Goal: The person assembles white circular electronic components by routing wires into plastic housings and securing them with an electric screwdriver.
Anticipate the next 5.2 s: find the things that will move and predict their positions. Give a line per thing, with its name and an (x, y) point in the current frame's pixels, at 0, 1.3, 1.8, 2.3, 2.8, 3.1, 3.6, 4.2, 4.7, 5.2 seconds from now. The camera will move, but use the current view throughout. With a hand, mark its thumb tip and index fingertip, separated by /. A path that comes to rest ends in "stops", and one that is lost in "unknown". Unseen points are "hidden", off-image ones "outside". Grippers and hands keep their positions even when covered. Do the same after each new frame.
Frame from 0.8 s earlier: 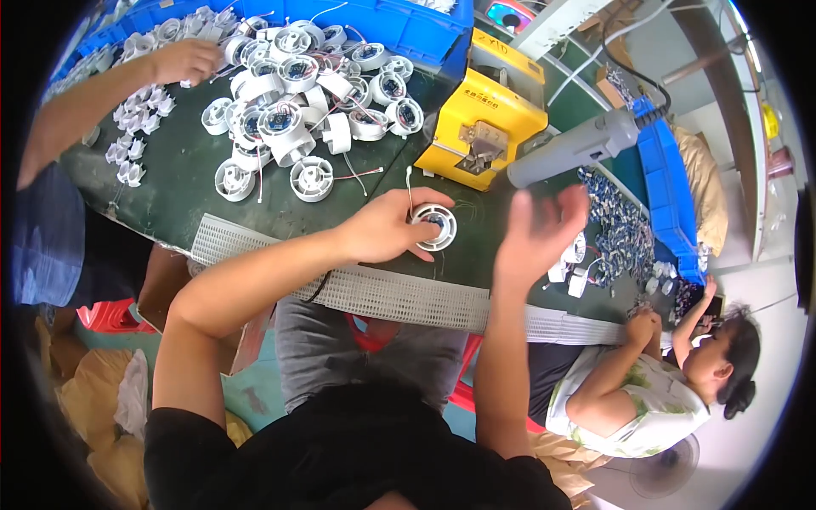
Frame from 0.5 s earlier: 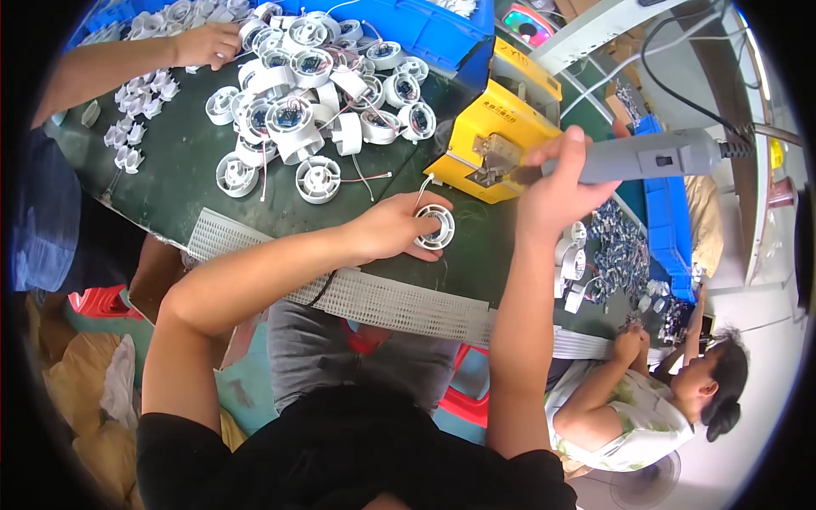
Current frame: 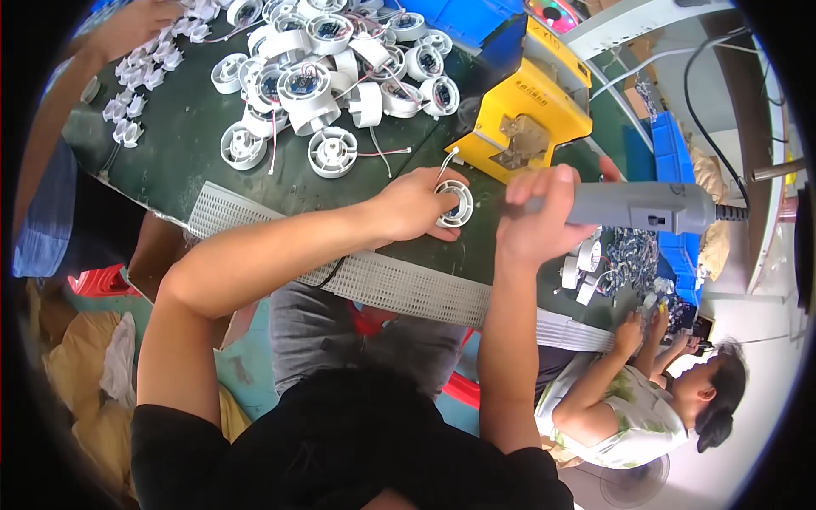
gray electric screwdriver: (618, 205) (633, 143) (633, 143) (633, 143) (633, 143) (633, 143) (633, 143) (633, 143) (633, 143) (657, 165)
white circular housing with wires: (451, 204) hidden hidden (359, 73) stops
white circular housing with wires: hidden hidden hidden (492, 270) (469, 227) (470, 220) (453, 221) (476, 203) (479, 214) (451, 213)
left hand: (458, 198)/(467, 191) (460, 131)/(478, 103) (523, 39)/(523, 31) (505, 265)/(511, 246) (458, 252)/(493, 233) (477, 239)/(489, 210) (476, 180)/(473, 215) (479, 173)/(497, 168) (483, 207)/(507, 173) (461, 214)/(466, 196)
right hand: (561, 164)/(598, 153) (570, 240)/(606, 207) (552, 289)/(583, 283) (465, 290)/(499, 285) (492, 227)/(484, 215) (491, 230)/(486, 221) (461, 234)/(471, 241) (506, 221)/(501, 204) (481, 213)/(510, 200) (606, 141)/(637, 135)

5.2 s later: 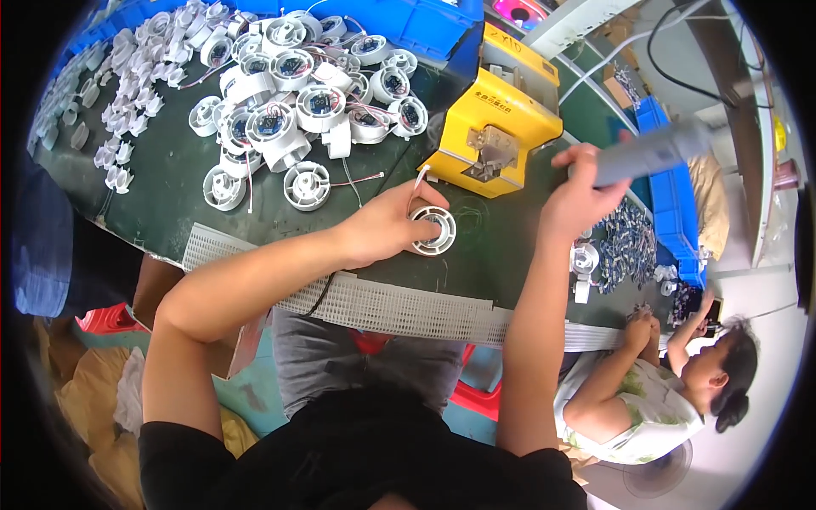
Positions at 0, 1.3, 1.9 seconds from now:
gray electric screwdriver: (635, 157) (571, 197) (543, 181)
white circular housing with wires: (431, 231) (431, 219) (421, 218)
left hand: (440, 230)/(445, 211) (439, 211)/(449, 205) (435, 207)/(444, 204)
right hand: (580, 139)/(614, 127) (503, 179)/(544, 152) (454, 182)/(495, 150)

